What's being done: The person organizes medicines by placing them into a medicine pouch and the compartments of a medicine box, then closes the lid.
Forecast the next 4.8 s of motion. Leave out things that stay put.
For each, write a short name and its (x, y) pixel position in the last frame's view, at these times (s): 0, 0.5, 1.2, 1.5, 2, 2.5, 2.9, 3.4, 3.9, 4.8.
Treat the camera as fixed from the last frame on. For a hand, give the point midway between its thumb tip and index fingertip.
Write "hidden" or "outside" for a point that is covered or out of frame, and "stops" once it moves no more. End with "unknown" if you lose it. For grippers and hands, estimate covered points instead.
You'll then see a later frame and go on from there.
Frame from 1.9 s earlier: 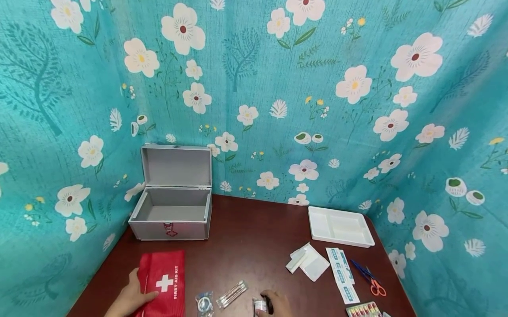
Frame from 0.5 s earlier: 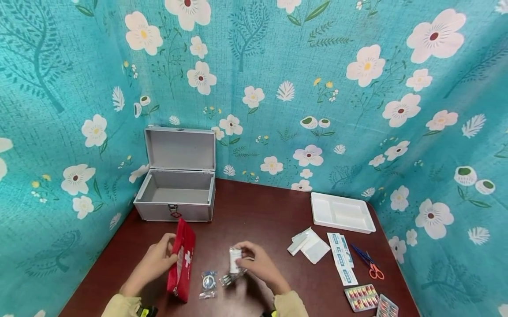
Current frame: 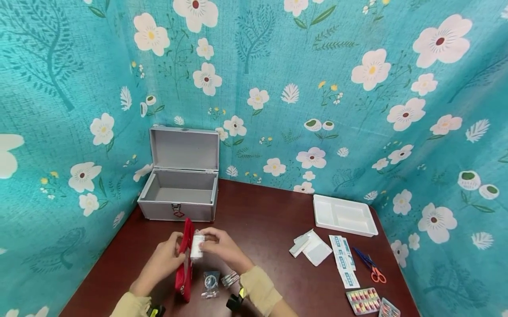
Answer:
red first aid pouch: (185, 261) (187, 259) (189, 259) (191, 259) (190, 259) (193, 259) stops
white gauze roll: (197, 246) (194, 248) (196, 249) (194, 246) (190, 250) (191, 255) (193, 259) stops
packet of cotton swabs: (231, 279) (231, 279) (231, 279) (231, 279) (231, 279) (231, 279) (231, 279) (231, 279) (230, 271) (244, 258)
right hand: (201, 241) (197, 244) (199, 242) (197, 242) (194, 247) (196, 258) (210, 241) (240, 260) (240, 275) (248, 263)

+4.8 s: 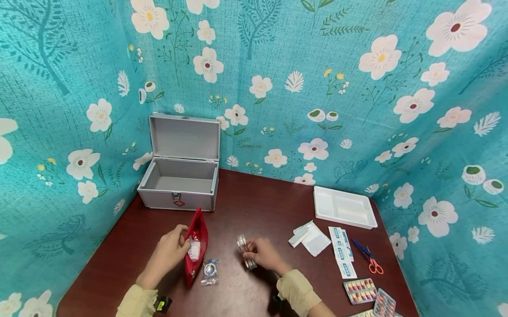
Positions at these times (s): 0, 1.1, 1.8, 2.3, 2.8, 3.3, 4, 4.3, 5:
packet of cotton swabs: (246, 253) (219, 236) (204, 236) (200, 239) (199, 239) (198, 240) (202, 243) (202, 244) (198, 246)
tape roll in clear wrapper: (210, 270) (210, 270) (210, 270) (210, 270) (210, 270) (210, 270) (211, 271) (216, 267) (225, 256)
right hand: (247, 254) (222, 234) (208, 235) (202, 233) (214, 227) (220, 244) (215, 272) (219, 267) (228, 254)

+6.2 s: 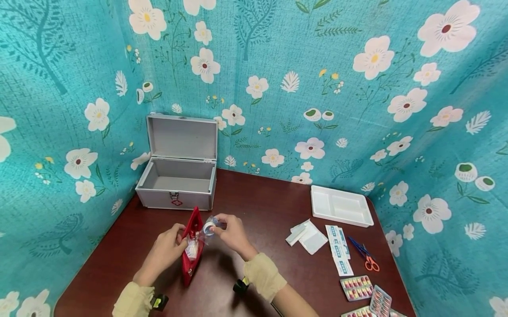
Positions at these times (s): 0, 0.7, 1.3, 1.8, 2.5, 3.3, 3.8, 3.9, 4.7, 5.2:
red first aid pouch: (193, 247) (192, 246) (192, 245) (190, 244) (188, 244) (194, 232) (190, 229) (194, 229) (196, 245) (190, 242)
tape roll in clear wrapper: (210, 229) (193, 241) (190, 244) (189, 247) (187, 250) (193, 236) (188, 235) (192, 234) hidden hidden
left hand: (190, 236) (189, 234) (189, 234) (187, 234) (184, 246) (188, 262) (182, 260) (182, 260) (172, 267) (167, 263)
right hand: (214, 226) (199, 236) (198, 247) (195, 243) (189, 280) (190, 266) (191, 261) (190, 261) (225, 214) (217, 222)

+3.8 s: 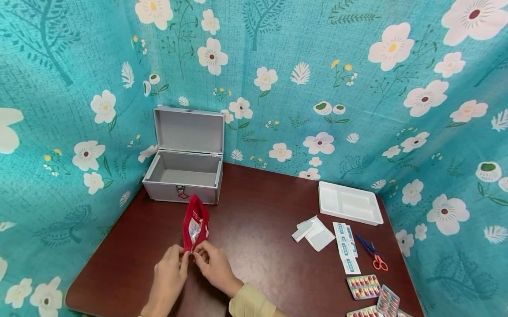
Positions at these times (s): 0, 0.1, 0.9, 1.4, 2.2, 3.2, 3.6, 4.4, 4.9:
red first aid pouch: (196, 225) (199, 225) (202, 240) (196, 238) (195, 209) (190, 166) (190, 169) (196, 180) (196, 180)
left hand: (188, 254) (188, 254) (178, 261) (173, 257) (169, 208) (176, 160) (178, 166) (193, 167) (244, 194)
right hand: (197, 255) (196, 255) (232, 209) (223, 217) (228, 203) (214, 162) (208, 174) (217, 177) (287, 187)

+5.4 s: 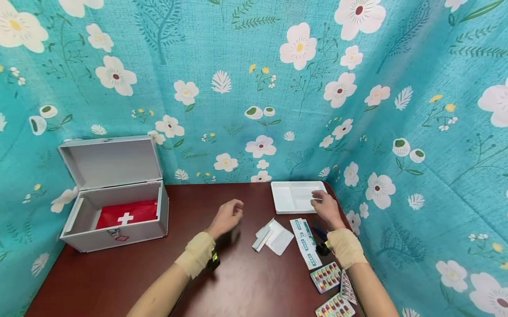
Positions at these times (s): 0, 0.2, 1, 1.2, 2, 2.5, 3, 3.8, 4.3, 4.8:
white compartment tray: (300, 196) (300, 197) (284, 196) (266, 196) (219, 222) (213, 251) (212, 264) stops
blister pack of red-yellow capsules: (326, 277) (326, 277) (326, 277) (326, 277) (326, 277) (326, 277) (326, 277) (321, 274) (314, 263) (292, 258)
left hand: (247, 209) (263, 203) (266, 203) (246, 203) (191, 230) (178, 263) (175, 274) stops
right hand: (317, 196) (333, 195) (318, 202) (300, 201) (258, 229) (255, 256) unknown

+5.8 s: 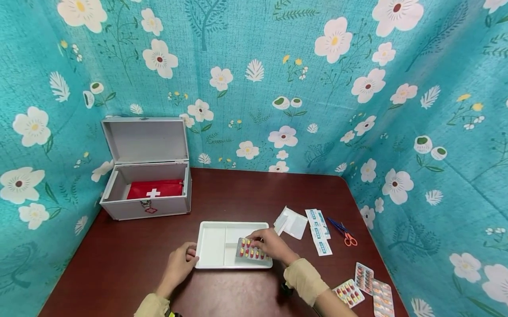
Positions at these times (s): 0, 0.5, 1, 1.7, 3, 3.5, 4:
blister pack of red-yellow capsules: (347, 294) (347, 294) (347, 294) (347, 294) (340, 287) (324, 268) (287, 255)
right hand: (252, 244) (250, 249) (251, 255) (305, 255) (343, 284) (328, 262) (290, 249)

